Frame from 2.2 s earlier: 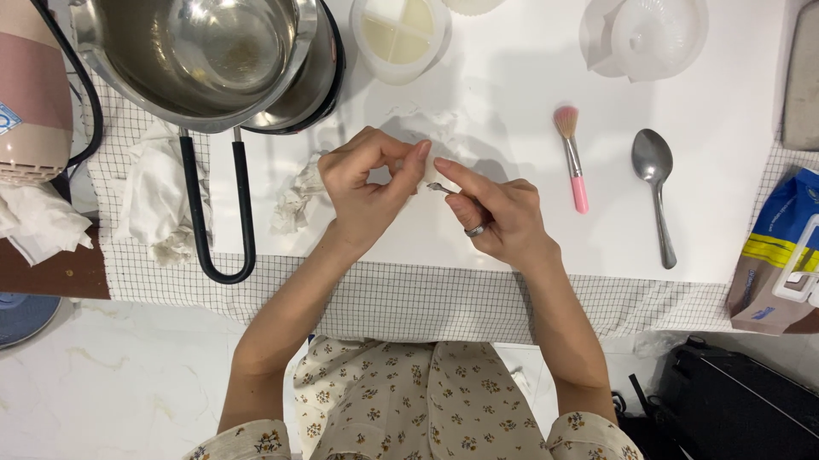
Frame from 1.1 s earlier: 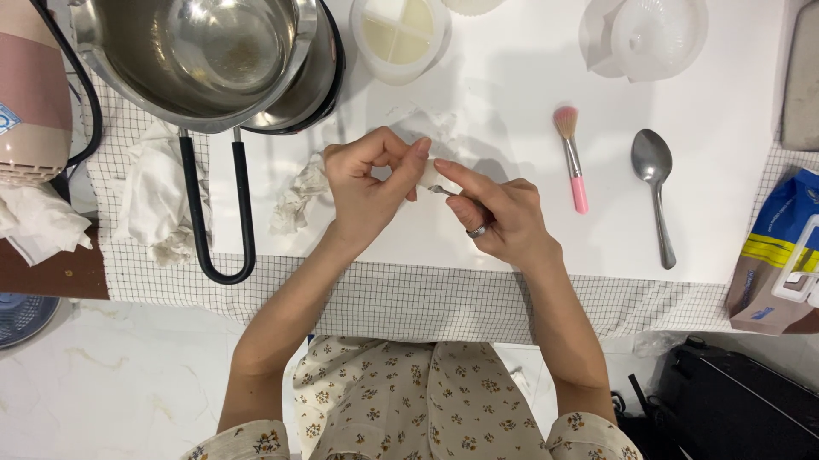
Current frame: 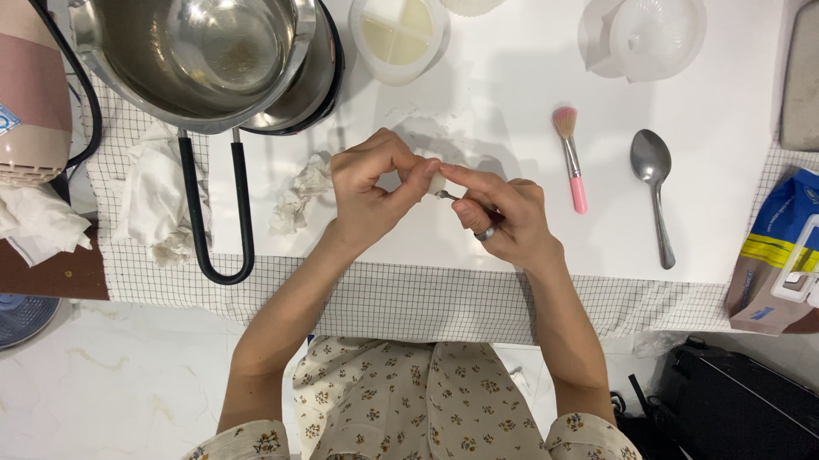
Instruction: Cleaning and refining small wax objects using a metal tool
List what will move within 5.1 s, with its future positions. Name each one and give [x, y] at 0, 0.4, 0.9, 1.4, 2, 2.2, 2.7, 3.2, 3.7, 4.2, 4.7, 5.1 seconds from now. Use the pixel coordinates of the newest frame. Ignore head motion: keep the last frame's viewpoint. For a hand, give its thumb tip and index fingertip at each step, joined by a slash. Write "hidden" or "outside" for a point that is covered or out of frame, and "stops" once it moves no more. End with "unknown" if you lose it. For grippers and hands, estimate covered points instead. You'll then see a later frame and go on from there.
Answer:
small white wax piece: [436, 180] [439, 184] [439, 179] [441, 183] [445, 183] [449, 187] [445, 178] [446, 181] [433, 138] [444, 163] [446, 169] [443, 174]
small metal carving tool: [450, 197] [453, 195] [451, 196] [456, 194] [460, 195] [465, 191] [459, 199] [460, 199] [484, 179] [463, 191] stops
left hand: [436, 154]/[421, 183] [442, 162]/[429, 181] [435, 158]/[432, 168] [441, 166]/[437, 170] [446, 174]/[445, 173] [449, 177]/[447, 176] [443, 172]/[448, 167] [444, 176]/[445, 173] [411, 137]/[445, 105] [441, 178]/[451, 139] [462, 189]/[461, 151] [460, 190]/[452, 157]
right hand: [459, 202]/[448, 169] [462, 201]/[449, 174] [458, 203]/[449, 167] [466, 199]/[453, 174] [468, 201]/[457, 174] [470, 198]/[458, 176] [465, 204]/[455, 166] [467, 203]/[457, 169] [488, 186]/[469, 155] [469, 199]/[464, 154] [470, 199]/[463, 160] [469, 202]/[459, 165]

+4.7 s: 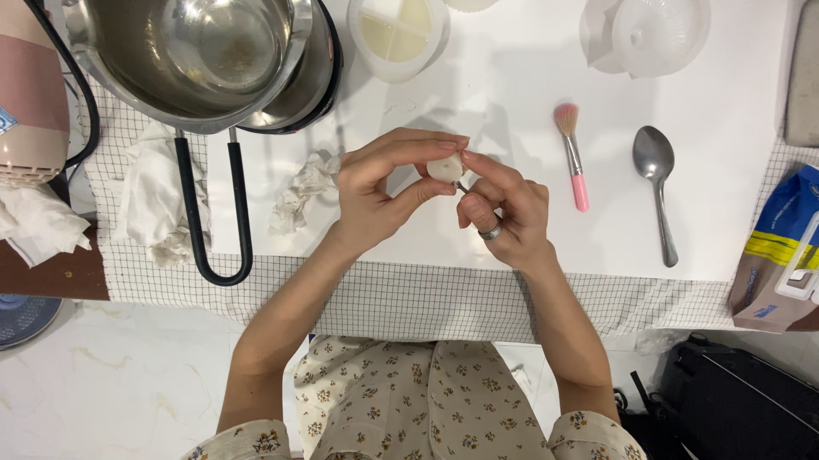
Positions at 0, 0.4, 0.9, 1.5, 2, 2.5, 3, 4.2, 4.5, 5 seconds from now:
small white wax piece: [445, 167] [443, 172] [445, 176] [433, 153] [445, 172] [447, 173] [447, 174] [443, 157] [444, 159] [448, 169]
left hand: [462, 188]/[460, 149] [460, 189]/[451, 156] [461, 195]/[453, 162] [453, 165]/[434, 130] [457, 183]/[452, 162] [457, 186]/[453, 165] [463, 193]/[458, 160] [450, 176]/[450, 132] [452, 183]/[452, 136] [452, 190]/[457, 141]
right hand: [470, 198]/[463, 158] [469, 201]/[459, 163] [471, 199]/[460, 166] [471, 189]/[467, 155] [470, 195]/[456, 161] [471, 195]/[457, 164] [474, 194]/[463, 166] [472, 188]/[458, 183] [472, 189]/[459, 184] [470, 196]/[461, 190]

